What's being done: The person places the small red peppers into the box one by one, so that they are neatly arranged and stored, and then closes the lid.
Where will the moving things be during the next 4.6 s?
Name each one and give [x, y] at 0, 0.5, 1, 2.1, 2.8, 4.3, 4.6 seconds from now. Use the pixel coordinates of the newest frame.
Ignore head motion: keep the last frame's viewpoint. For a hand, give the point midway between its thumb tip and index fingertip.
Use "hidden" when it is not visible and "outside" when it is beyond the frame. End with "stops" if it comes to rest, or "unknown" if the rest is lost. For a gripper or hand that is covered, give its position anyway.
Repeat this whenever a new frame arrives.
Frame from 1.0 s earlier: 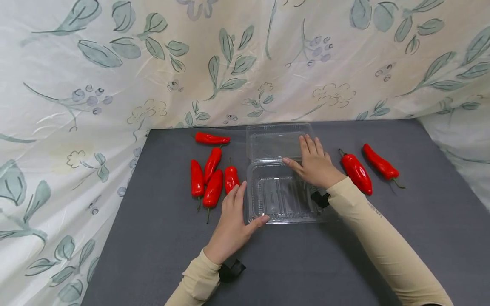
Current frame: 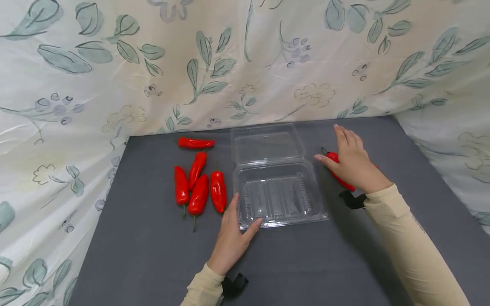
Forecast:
slender curved red pepper: [361, 159] [361, 159] [359, 157] [359, 157] [356, 145] [281, 168] [274, 174]
right hand: [329, 141] [356, 145] [361, 155] [366, 161] [362, 151] [291, 170] [283, 174]

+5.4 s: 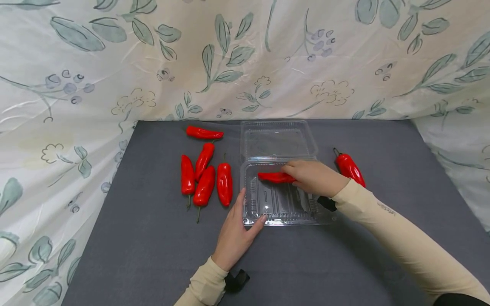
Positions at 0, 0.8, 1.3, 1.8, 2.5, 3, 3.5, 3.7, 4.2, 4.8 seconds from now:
right hand: [289, 182] [287, 184] [287, 184] [286, 181] [318, 158] [333, 154] [341, 155] [344, 158] [348, 163] [352, 162]

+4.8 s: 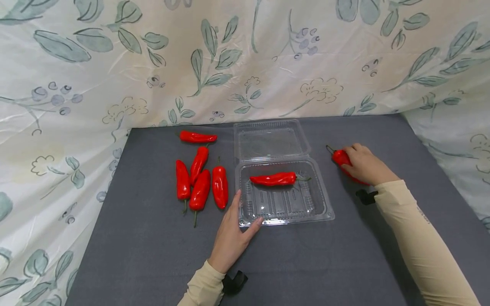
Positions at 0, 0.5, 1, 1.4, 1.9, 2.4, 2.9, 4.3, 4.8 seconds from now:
plump red pepper: [350, 167] [355, 164] [356, 164] [355, 164] [355, 161] [343, 151] [330, 154] [279, 199] [280, 207]
right hand: [346, 158] [350, 158] [350, 158] [350, 158] [351, 154] [341, 146] [326, 148] [275, 199] [274, 209]

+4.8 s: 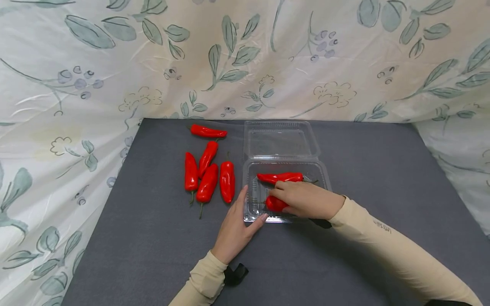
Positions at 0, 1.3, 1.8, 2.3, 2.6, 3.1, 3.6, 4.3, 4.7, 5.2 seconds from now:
left hand: [259, 201] [258, 201] [258, 201] [259, 200] [259, 200] [259, 200] [259, 200] [221, 169] [206, 136] [201, 131]
right hand: [279, 207] [291, 196] [329, 170] [324, 185] [321, 187] stops

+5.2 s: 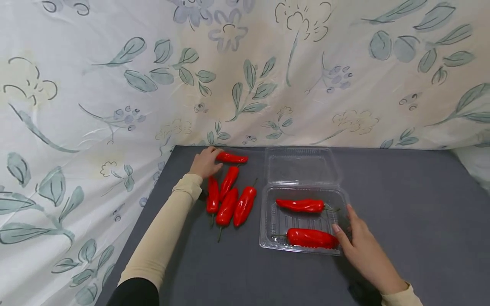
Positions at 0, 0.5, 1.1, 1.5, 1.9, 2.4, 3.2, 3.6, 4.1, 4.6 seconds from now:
tapered red pepper: [230, 158] [232, 158] [233, 158] [232, 158] [229, 145] [243, 138] [269, 168] [286, 191] [300, 203] [308, 215]
left hand: [224, 157] [227, 156] [227, 158] [227, 158] [224, 147] [237, 140] [262, 170] [278, 194] [291, 204] [299, 216]

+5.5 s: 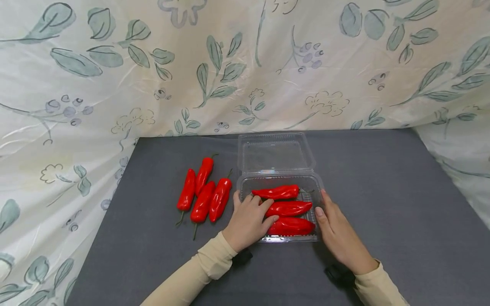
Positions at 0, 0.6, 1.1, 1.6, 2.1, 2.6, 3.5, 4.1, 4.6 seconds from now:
narrow straight red pepper: [187, 191] [187, 191] [187, 191] [187, 191] [187, 191] [187, 191] [187, 189] [185, 187] [189, 178]
left hand: [277, 211] [276, 210] [270, 202] [231, 174] [199, 167] [194, 175] [192, 180] [191, 181] [196, 171]

